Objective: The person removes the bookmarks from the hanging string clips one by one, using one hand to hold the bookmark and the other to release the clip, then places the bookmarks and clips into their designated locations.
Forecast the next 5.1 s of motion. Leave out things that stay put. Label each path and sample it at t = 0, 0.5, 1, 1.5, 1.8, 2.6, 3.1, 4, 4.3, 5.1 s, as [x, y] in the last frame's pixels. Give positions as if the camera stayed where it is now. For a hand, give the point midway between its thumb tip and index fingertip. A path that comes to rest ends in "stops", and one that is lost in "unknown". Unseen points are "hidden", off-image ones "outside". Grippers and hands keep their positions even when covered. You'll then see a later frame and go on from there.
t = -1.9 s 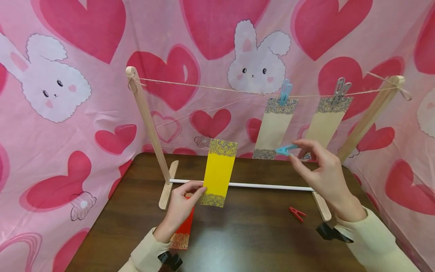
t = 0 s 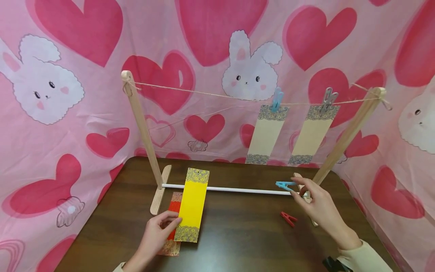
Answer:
yellow bookmark: [192, 205] [187, 213] [186, 219] [183, 222] [181, 223] [180, 223] [180, 223] [180, 220] stops
blue clothespin: [285, 185] [283, 191] [281, 198] [279, 202] [278, 203] [281, 207] [281, 210] [279, 216] stops
left hand: [180, 221] [176, 227] [175, 231] [173, 235] [171, 236] [168, 237] [166, 236] [164, 231] [163, 234] [164, 238]
right hand: [294, 188] [291, 195] [288, 203] [286, 207] [286, 208] [289, 213] [288, 217] [284, 223] stops

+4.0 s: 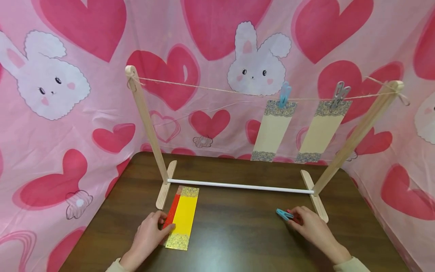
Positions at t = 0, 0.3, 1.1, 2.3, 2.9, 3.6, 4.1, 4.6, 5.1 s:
yellow bookmark: [184, 218] [184, 218] [185, 217] [185, 216] [185, 201] stops
left hand: [169, 226] [168, 229] [169, 233] [169, 229] [180, 218] [204, 203] [219, 189] [228, 180] [238, 168]
right hand: [290, 222] [290, 222] [289, 222] [291, 229] [294, 213] [301, 194] [303, 181] [308, 169] [310, 154]

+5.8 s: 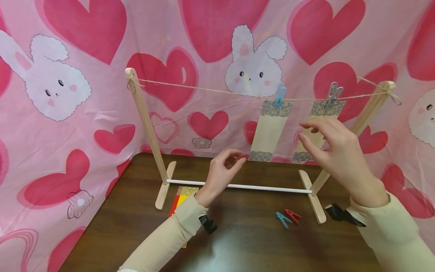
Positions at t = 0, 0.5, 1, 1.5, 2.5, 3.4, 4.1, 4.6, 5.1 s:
blue clothespin: [279, 95] [279, 95] [279, 95] [279, 95] [278, 98] [277, 98] [279, 94] [287, 89] [294, 89]
left hand: [245, 158] [250, 151] [256, 144] [258, 144] [257, 145] [255, 144] [254, 143] [254, 144] [251, 146]
right hand: [302, 131] [300, 112] [290, 95] [283, 90] [279, 89] [284, 89] [288, 84] [298, 80] [306, 80]

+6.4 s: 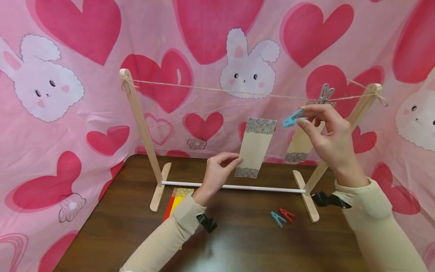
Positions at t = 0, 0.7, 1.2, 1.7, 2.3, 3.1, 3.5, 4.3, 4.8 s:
cream bookmark: [255, 148] [252, 152] [245, 156] [242, 161] [237, 167] [231, 174] [228, 178] [220, 185] [215, 191]
blue clothespin: [294, 118] [295, 125] [293, 133] [291, 142] [288, 152] [288, 163] [285, 168] [280, 177] [281, 185]
left hand: [242, 159] [238, 163] [233, 166] [230, 171] [225, 177] [218, 184] [215, 188] [208, 197] [203, 202]
right hand: [303, 115] [303, 122] [300, 130] [300, 143] [299, 155] [294, 164] [294, 171] [291, 181] [290, 188]

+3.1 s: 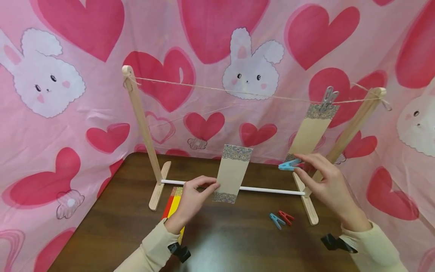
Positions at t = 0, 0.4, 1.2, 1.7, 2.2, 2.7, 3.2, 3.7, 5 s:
cream bookmark: [232, 175] [229, 178] [220, 186] [215, 191] [211, 196] [204, 199] [199, 203] [194, 209] [183, 218]
blue clothespin: [290, 165] [287, 170] [281, 179] [281, 186] [281, 190] [277, 194] [273, 199] [271, 203] [268, 210]
left hand: [219, 185] [216, 189] [208, 197] [203, 203] [200, 207] [194, 211] [188, 214] [182, 217] [173, 223]
right hand: [296, 166] [296, 173] [292, 184] [291, 190] [291, 195] [285, 197] [281, 204] [278, 208] [274, 215]

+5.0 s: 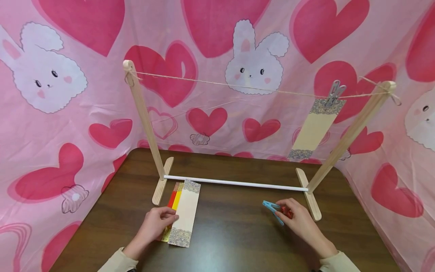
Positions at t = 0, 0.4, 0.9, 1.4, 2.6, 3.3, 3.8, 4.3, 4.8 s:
blue clothespin: [271, 206] [271, 208] [270, 210] [271, 211] [271, 217] stops
left hand: [176, 219] [173, 217] [173, 217] [172, 218] [175, 208] [175, 204] [178, 201] [180, 198] [189, 190]
right hand: [276, 211] [276, 213] [276, 215] [276, 216] [276, 222] [275, 227] [275, 223] [279, 211] [286, 203]

